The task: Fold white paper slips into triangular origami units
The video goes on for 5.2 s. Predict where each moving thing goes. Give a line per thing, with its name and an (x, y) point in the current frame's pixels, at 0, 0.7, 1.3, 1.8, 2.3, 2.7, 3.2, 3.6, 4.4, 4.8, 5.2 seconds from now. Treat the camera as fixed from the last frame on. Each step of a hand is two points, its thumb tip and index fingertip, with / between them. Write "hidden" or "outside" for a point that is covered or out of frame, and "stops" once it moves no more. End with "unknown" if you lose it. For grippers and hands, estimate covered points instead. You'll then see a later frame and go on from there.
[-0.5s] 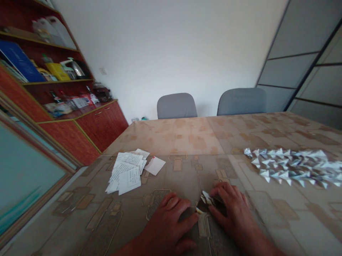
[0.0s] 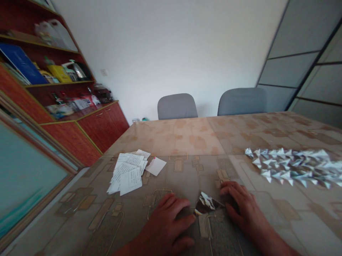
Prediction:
folded printed paper slip: (206, 203) (209, 204) (215, 216) (214, 220) (209, 209) (208, 209) (207, 209) (207, 209) (206, 205) stops
left hand: (197, 243)/(196, 221) (208, 212)/(206, 201) (204, 207)/(202, 215) (211, 236)/(203, 225) (199, 218)/(199, 219) (200, 218)/(199, 218) (199, 217)/(197, 220) (199, 216)/(196, 218) (205, 224)/(210, 219) (205, 228)/(211, 220) (205, 227)/(211, 219)
right hand: (231, 203)/(222, 198) (220, 212)/(220, 215) (224, 207)/(218, 213) (222, 216)/(221, 222) (219, 208)/(222, 215) (218, 204)/(220, 210) (215, 204)/(220, 209) (214, 202)/(220, 209) (215, 203)/(220, 208) (218, 201)/(221, 200) (219, 208)/(217, 197)

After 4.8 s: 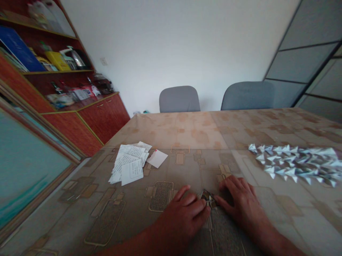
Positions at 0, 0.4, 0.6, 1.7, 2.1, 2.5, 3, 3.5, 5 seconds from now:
left hand: (206, 219)/(211, 212) (206, 219)/(211, 211) (205, 219)/(211, 212) (197, 219)/(204, 214) (203, 222)/(208, 212) (201, 220)/(206, 213) (206, 202)/(205, 204) (208, 200)/(203, 201) (200, 193)/(201, 198)
right hand: (219, 194)/(222, 193) (219, 201)/(218, 191) (221, 200)/(219, 190) (231, 195)/(223, 186) (218, 218)/(212, 212) (231, 214)/(220, 210) (220, 204)/(216, 202) (215, 198)/(216, 204) (228, 177)/(230, 184)

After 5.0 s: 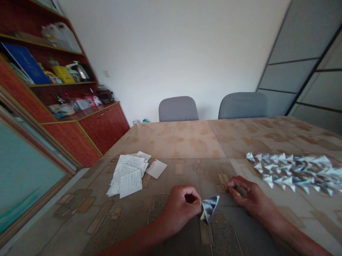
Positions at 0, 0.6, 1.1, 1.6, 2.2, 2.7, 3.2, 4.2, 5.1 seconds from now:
folded printed paper slip: (209, 208) (212, 213) (206, 206) (210, 213) (217, 213) (215, 201) (218, 212) (217, 218) (211, 221)
left hand: (200, 205)/(201, 210) (198, 209)/(202, 212) (190, 201)/(193, 205) (195, 208)/(198, 211) (209, 214)/(207, 215) (217, 214)/(218, 226) (200, 211)/(200, 209) (205, 225)/(203, 220) (197, 228)/(201, 225)
right hand: (228, 188)/(230, 195) (220, 200)/(225, 211) (235, 189)/(236, 194) (219, 202)/(224, 213) (222, 198)/(226, 207) (222, 195)/(222, 204) (215, 199)/(215, 206) (225, 215)/(222, 212) (217, 222)/(218, 226)

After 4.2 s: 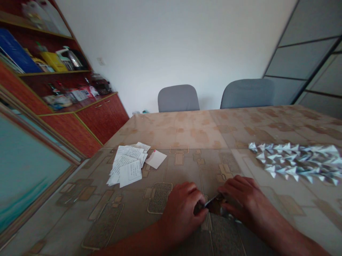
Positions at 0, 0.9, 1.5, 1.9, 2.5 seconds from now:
folded printed paper slip: (216, 206) (210, 209) (209, 208) (209, 208) (212, 193)
left hand: (204, 212)/(203, 207) (197, 215)/(200, 212) (197, 221)/(207, 212) (198, 218)/(207, 211) (209, 200)/(207, 179)
right hand: (224, 203)/(222, 200) (216, 209)/(217, 213) (213, 208)/(216, 216) (214, 208)/(216, 213) (217, 196)/(218, 201)

